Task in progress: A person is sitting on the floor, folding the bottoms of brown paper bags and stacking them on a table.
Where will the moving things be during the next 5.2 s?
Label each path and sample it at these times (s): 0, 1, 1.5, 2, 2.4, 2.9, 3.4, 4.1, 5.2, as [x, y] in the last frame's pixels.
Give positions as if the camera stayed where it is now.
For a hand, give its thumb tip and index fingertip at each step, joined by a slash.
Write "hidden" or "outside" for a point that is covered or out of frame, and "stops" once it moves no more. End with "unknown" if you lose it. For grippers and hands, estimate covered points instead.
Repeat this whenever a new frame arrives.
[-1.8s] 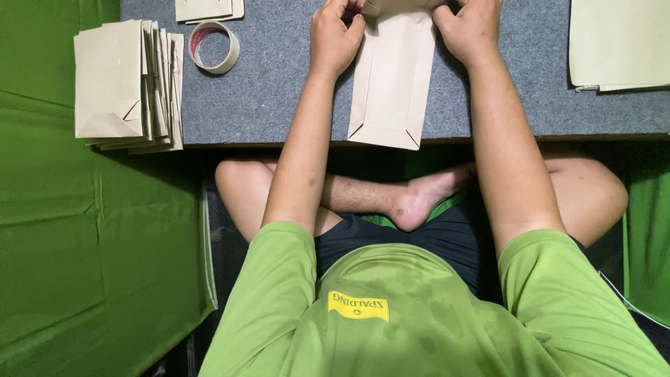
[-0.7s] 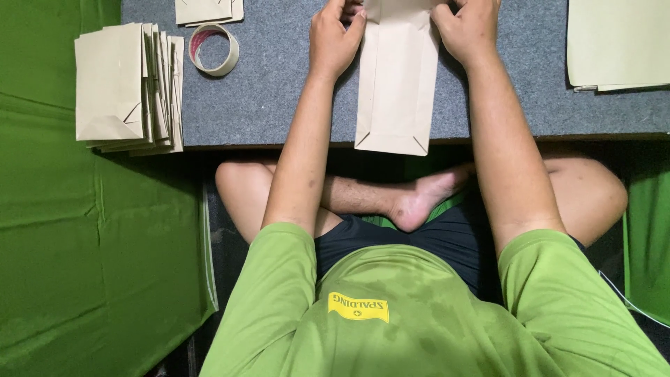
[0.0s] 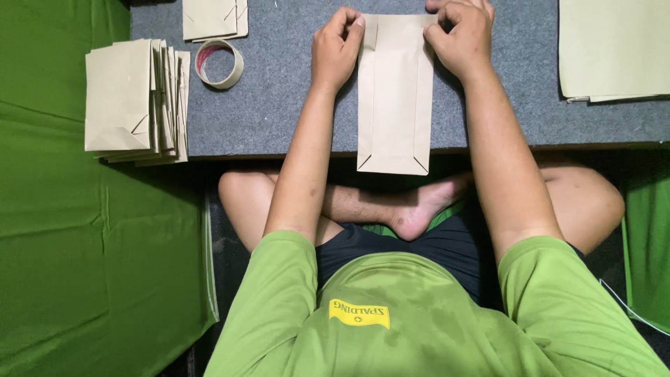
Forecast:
brown paper bag: [396, 93] [401, 96] [401, 97] [402, 100] [401, 87] [410, 103] [418, 78] [391, 85] [393, 90]
left hand: [358, 22]/[362, 24] [364, 27]/[364, 16] [366, 29]/[368, 23] [368, 31]/[370, 19] [358, 18]/[357, 9] [381, 137]/[384, 121] [396, 114]/[370, 71] [404, 108]/[399, 59] [398, 123]/[400, 70]
right hand: [434, 26]/[440, 37] [437, 26]/[438, 33] [430, 14]/[427, 17] [430, 22]/[430, 24] [431, 32]/[437, 14] [448, 91]/[454, 68] [423, 121]/[436, 91] [398, 137]/[412, 101] [421, 137]/[430, 115]

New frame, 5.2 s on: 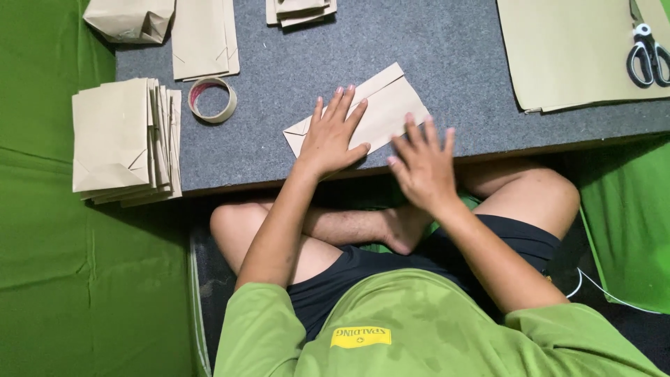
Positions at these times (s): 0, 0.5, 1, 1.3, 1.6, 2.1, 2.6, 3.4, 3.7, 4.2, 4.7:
left hand: [367, 149]/[364, 103] [367, 149]/[364, 103] [363, 158]/[364, 110] [365, 159]/[367, 112] [362, 159]/[360, 113] [365, 153]/[361, 108] [343, 85]/[321, 72] [332, 85]/[329, 71] [338, 91]/[330, 66] [338, 95]/[337, 62] [383, 105]/[363, 76]
right hand: [389, 159]/[394, 140] [413, 139]/[418, 126] [361, 116]/[373, 82] [400, 102]/[417, 77] [346, 128]/[358, 89] [417, 95]/[426, 71] [398, 108]/[408, 87] [392, 103]/[393, 81] [391, 98]/[392, 90] [397, 93]/[395, 81] [404, 100]/[416, 56]

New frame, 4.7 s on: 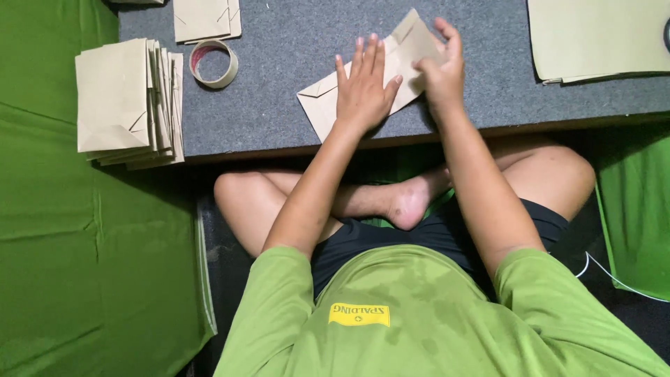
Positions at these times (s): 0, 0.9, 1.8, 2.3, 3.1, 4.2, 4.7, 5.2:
brown paper bag: [375, 84] [353, 86] [352, 84] [352, 84] [353, 86] [356, 89] stops
left hand: [398, 76]/[377, 43] [370, 55]/[373, 38] [374, 65]/[377, 49] [392, 86]/[391, 49] [400, 116]/[396, 52] [392, 113]/[391, 45] [391, 125]/[391, 50] [389, 124]/[394, 50]
right hand: [421, 70]/[438, 20] [387, 48]/[386, 29] [393, 91]/[407, 58] [395, 101]/[405, 60] [409, 106]/[405, 69] [398, 80]/[407, 49] [392, 95]/[405, 55] [392, 97]/[405, 59]

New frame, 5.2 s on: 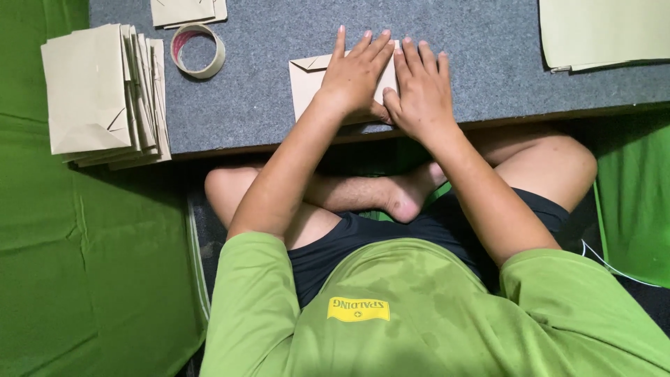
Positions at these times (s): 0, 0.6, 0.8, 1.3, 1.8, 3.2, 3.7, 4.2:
right hand: [388, 90]/[401, 50] [402, 138]/[406, 109] [405, 97]/[406, 65] [383, 79]/[398, 41] [380, 85]/[398, 44] [399, 101]/[401, 75] [409, 147]/[407, 119] [391, 67]/[397, 42]

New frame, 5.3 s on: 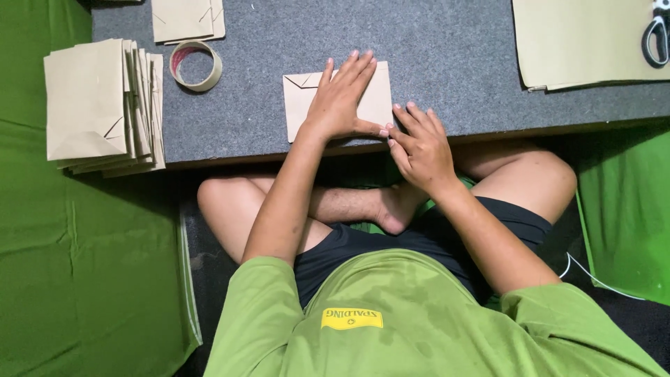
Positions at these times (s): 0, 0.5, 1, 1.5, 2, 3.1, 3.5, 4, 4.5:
brown paper bag: [339, 102] [340, 107] [351, 111] [350, 109] [357, 106] [375, 92] [371, 75] [372, 83] [367, 87]
left hand: [382, 134]/[373, 61] [381, 98]/[340, 60] [375, 80]/[371, 48] [373, 78]/[369, 47] [331, 56]/[335, 58] [339, 69]/[336, 45] [331, 59]/[312, 26] [323, 61]/[325, 36] [324, 55]/[323, 35]
right hand: [392, 141]/[389, 127] [387, 109]/[394, 92] [378, 79]/[380, 52] [380, 81]/[378, 64] [369, 79]/[387, 51] [402, 63]/[407, 56] [415, 60]/[412, 44] [406, 62]/[404, 57] [400, 68]/[398, 63]

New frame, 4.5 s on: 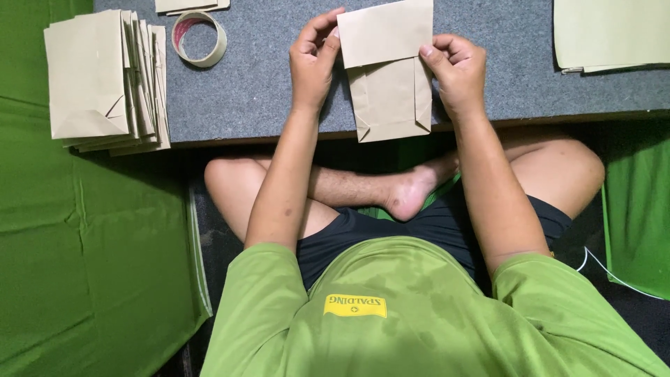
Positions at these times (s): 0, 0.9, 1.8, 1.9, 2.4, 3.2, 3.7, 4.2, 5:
brown paper bag: [387, 71] [390, 103] stops
left hand: [342, 34]/[342, 12] [361, 46]/[363, 41] [361, 60]/[364, 41] [360, 60]/[362, 40] [366, 62]/[362, 40] [362, 66]/[361, 37] [363, 70]/[363, 36] stops
right hand: [425, 51]/[423, 45] [392, 68]/[375, 35] [376, 76]/[375, 47] [374, 73]/[375, 53] [376, 71]/[376, 63] [382, 46]/[378, 26] [377, 52]/[378, 32] [426, 69]/[422, 46] [427, 68]/[434, 49]

